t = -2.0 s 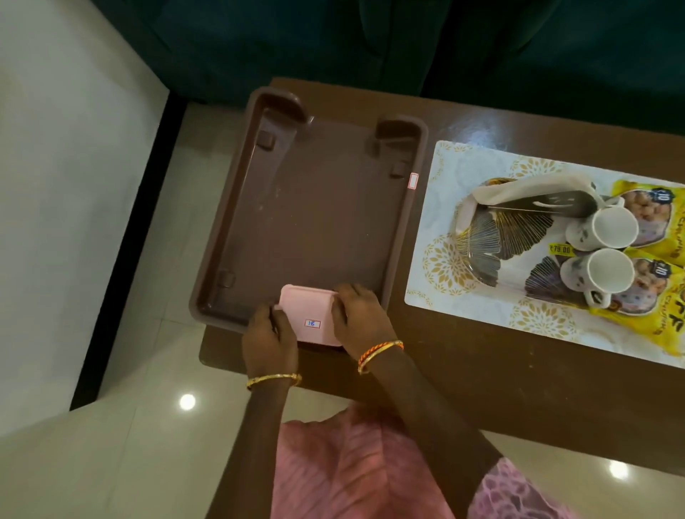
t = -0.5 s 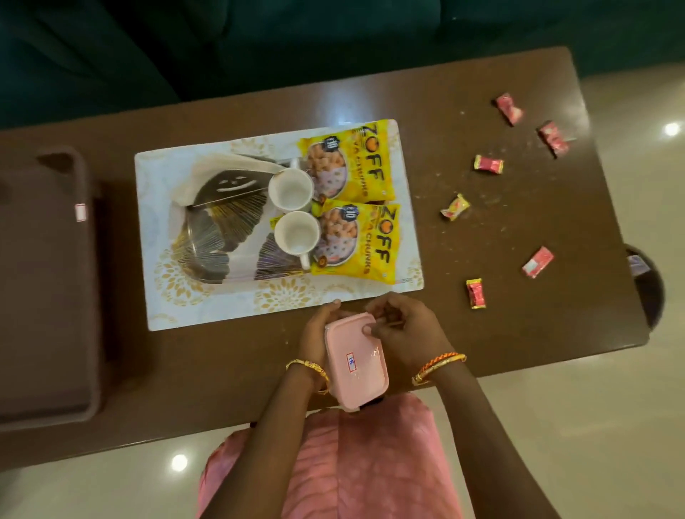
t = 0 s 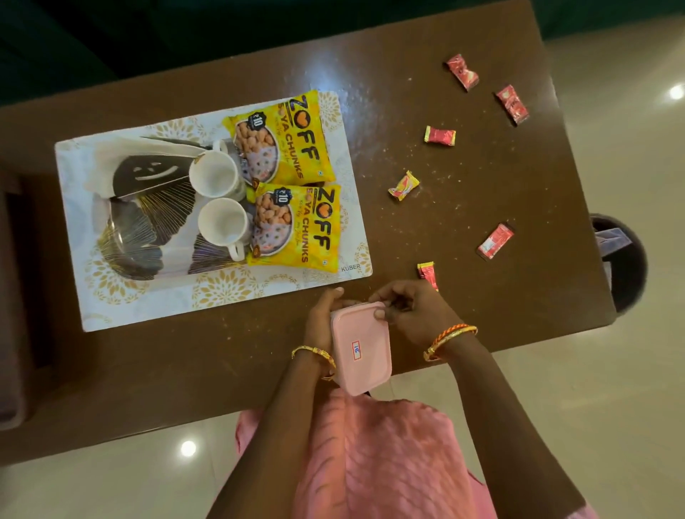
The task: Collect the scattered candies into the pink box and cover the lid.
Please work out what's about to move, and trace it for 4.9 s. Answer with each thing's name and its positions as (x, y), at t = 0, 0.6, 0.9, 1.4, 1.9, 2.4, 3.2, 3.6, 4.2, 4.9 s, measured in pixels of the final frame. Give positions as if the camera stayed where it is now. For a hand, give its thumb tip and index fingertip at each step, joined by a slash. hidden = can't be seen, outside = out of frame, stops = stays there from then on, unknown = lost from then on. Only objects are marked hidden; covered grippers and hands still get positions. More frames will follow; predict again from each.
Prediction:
clear plastic box: (358, 350) (343, 347) (359, 346) (366, 336) (364, 329) (375, 324) (421, 283) (428, 280) (413, 265) (409, 262)
pink lid: (361, 348) (461, 293) (483, 306) (484, 297) stops
red candy with yellow ends: (427, 276) (427, 276) (427, 276) (427, 276) (435, 284) (375, 320) (419, 272) (427, 267) (409, 253) hidden
red wrapped candy: (496, 241) (496, 241) (496, 241) (496, 241) (496, 241) (496, 241) (508, 234) (441, 277) (420, 266) (420, 264)
red candy with yellow ends: (440, 136) (440, 136) (440, 136) (440, 136) (440, 136) (440, 136) (440, 136) (440, 136) (435, 135) (419, 235)
left hand: (346, 291)/(361, 311) (326, 298)/(351, 315) (344, 296)/(368, 315) (353, 286)/(378, 306) (352, 282)/(376, 299) (364, 276)/(382, 293) (402, 240)/(422, 253) (412, 235)/(432, 248) (385, 223)/(406, 229) (386, 219)/(409, 229)
right hand: (378, 313)/(369, 305) (491, 329)/(491, 310) (472, 351)/(474, 328) (438, 287)/(444, 275) (428, 275)/(429, 266) (438, 289)/(432, 283) (499, 235)/(502, 242) (453, 270)/(449, 268) (443, 145)/(435, 131) (425, 240)/(425, 232)

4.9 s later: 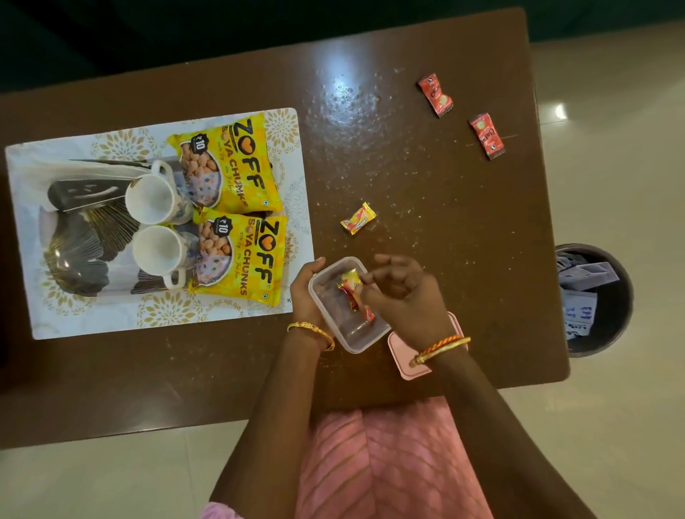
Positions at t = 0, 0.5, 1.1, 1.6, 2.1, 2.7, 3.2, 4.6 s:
clear plastic box: (350, 305) (340, 299) (339, 301) (338, 296) (354, 267) (367, 252) (353, 253) (353, 270)
red wrapped candy: (363, 307) (350, 297) (347, 299) (347, 286) (363, 260) (374, 245) hidden hidden
red candy with yellow ends: (354, 285) (331, 302) (330, 304) (332, 297) (344, 270) (356, 256) hidden hidden
yellow wrapped candy: (359, 218) (358, 219) (361, 233) (325, 269) (338, 240) (347, 227) (336, 229) (337, 245)
red wrapped candy: (487, 136) (487, 136) (487, 136) (487, 136) (483, 131) (452, 183) (363, 244) hidden
red wrapped candy: (436, 94) (436, 94) (436, 94) (436, 94) (436, 94) (436, 94) (436, 94) (352, 273)
left hand: (330, 258)/(357, 267) (312, 255)/(338, 266) (314, 255)/(338, 266) (311, 245)/(350, 257) (326, 217)/(354, 233) (339, 202)/(367, 218) (321, 203)/(361, 219) (326, 223)/(362, 240)
right hand: (360, 291)/(359, 284) (370, 215)/(350, 200) (366, 236)/(365, 230) (350, 263)/(336, 256) (481, 141)/(495, 133) (449, 191)/(451, 188) (386, 239)/(383, 241) (359, 271)/(358, 248)

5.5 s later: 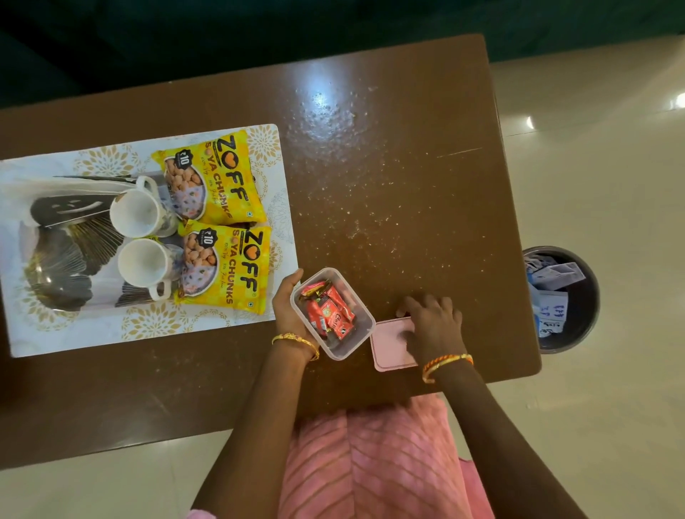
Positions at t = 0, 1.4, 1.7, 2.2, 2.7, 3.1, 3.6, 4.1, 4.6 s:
clear plastic box: (333, 314) (323, 343) (302, 367) hidden hidden hidden hidden hidden (85, 269)
pink lid: (402, 344) (317, 350) (294, 377) (227, 411) (165, 441) (96, 454) (2, 425) (3, 292) (46, 262)
left hand: (306, 273)/(329, 280) (306, 311)/(318, 316) (281, 337)/(287, 343) (200, 362)/(239, 359) (160, 435)/(176, 415) (109, 454)/(121, 430) outside/(43, 381) (2, 275)/(22, 275) (48, 278)/(51, 271)
right hand: (410, 326)/(402, 308) (309, 370)/(314, 322) (285, 406)/(276, 349) (287, 372)/(282, 367) (219, 392)/(220, 372) (158, 449)/(179, 385) (82, 414)/(84, 373) (67, 296)/(101, 278) (98, 279)/(130, 275)

